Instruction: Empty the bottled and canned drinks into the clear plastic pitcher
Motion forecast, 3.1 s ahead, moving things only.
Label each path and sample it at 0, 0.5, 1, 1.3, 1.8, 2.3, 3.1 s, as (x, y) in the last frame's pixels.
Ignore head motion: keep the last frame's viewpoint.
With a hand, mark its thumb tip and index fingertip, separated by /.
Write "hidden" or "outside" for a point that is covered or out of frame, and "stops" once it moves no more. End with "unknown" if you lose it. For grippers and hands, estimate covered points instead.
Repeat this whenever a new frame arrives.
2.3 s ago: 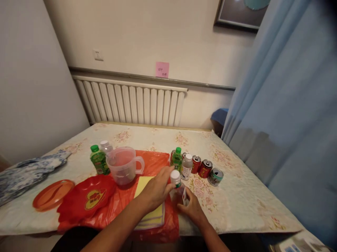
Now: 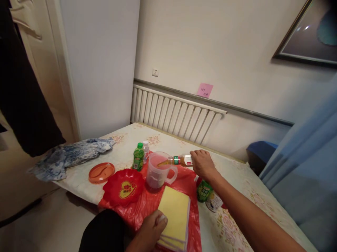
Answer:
tall clear bottle with green neck band: (184, 160) (181, 153) (177, 154) (177, 156) (181, 169) (187, 194) (194, 201)
white cap of the tall bottle: (161, 218) (161, 220) (159, 217) (159, 214) (156, 185) (163, 181) (166, 184)
left hand: (167, 218)/(162, 225) (168, 220)/(162, 227) (164, 219)/(164, 215) (162, 217)/(161, 210) (159, 191)/(159, 181) (170, 188)/(173, 179) (175, 191)/(181, 182)
right hand: (195, 162)/(191, 156) (191, 153)/(185, 148) (184, 151)/(179, 148) (186, 154)/(180, 150) (187, 179)/(184, 169) (193, 206)/(188, 196) (196, 215)/(195, 204)

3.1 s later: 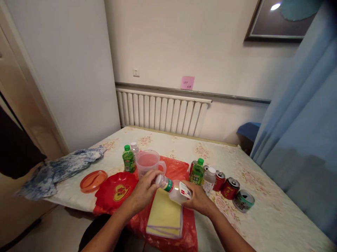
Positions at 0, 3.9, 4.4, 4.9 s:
tall clear bottle with green neck band: (177, 190) (142, 145) stops
white cap of the tall bottle: (159, 180) (142, 137) stops
right hand: (183, 203)/(181, 193) (174, 179)/(176, 173) (205, 183)/(212, 180) (204, 185)/(210, 184)

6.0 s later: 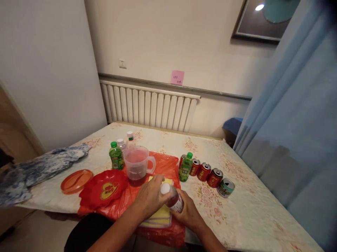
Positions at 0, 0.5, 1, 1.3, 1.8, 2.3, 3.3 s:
short clear bottle with white label: (173, 199) (161, 187) (158, 152) (153, 150) (148, 147) (145, 147) (155, 175)
white cap of the short bottle: (165, 189) (145, 179) (139, 203) (138, 205) (138, 206) (137, 205) (139, 177)
left hand: (168, 193)/(166, 183) (148, 183)/(149, 175) (142, 209)/(144, 197) (140, 210)/(142, 199) (139, 211)/(141, 200) (138, 210)/(138, 199) (136, 181)/(137, 174)
right hand: (173, 210)/(173, 191) (166, 196)/(162, 180) (168, 155)/(163, 145) (164, 148)/(159, 144) (155, 142)/(150, 139) (149, 143)/(147, 141) (161, 185)/(158, 172)

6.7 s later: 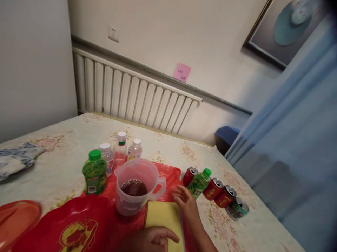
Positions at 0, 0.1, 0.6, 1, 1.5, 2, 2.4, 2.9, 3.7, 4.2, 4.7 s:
green tea bottle: (199, 184) (199, 184) (198, 185) (198, 193) (186, 228) (189, 218) (180, 172) (171, 162) (165, 161) (173, 166) (187, 222)
green bottle cap: (207, 173) (207, 173) (206, 172) (203, 178) (170, 223) (162, 222) (160, 222) (160, 223) (160, 222) (160, 221) (160, 217)
right hand: (174, 194)/(177, 186) (188, 201)/(191, 194) (190, 187)/(196, 187) (191, 198)/(196, 193) (196, 241)/(186, 222) (196, 228)/(188, 210) (190, 176)/(182, 162) (183, 157)/(172, 150) (169, 155)/(162, 149) (183, 168)/(174, 157) (199, 233)/(188, 212)

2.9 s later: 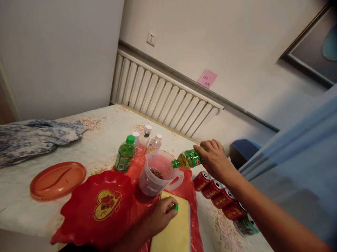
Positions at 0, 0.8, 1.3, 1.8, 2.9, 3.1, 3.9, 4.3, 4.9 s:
green tea bottle: (191, 158) (187, 155) (192, 162) (197, 216) (191, 219) (192, 220) stops
left hand: (176, 213)/(178, 208) (175, 213)/(178, 207) (174, 212)/(178, 204) (175, 209)/(176, 200) (174, 209)/(178, 201) (174, 210)/(179, 201) (173, 213)/(179, 205) (173, 212)/(180, 204) (174, 212)/(177, 200)
right hand: (203, 156)/(193, 148) (192, 151)/(187, 145) (201, 166)/(194, 154) (207, 229)/(198, 208) (202, 237)/(191, 215) (202, 238)/(191, 215) (203, 237)/(192, 216) (202, 240)/(192, 217) (200, 241)/(190, 215)

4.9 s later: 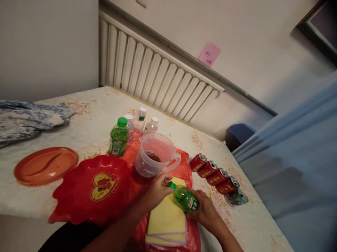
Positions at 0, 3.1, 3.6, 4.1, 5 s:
green tea bottle: (185, 198) (144, 131) stops
green bottle cap: (171, 185) (149, 121) stops

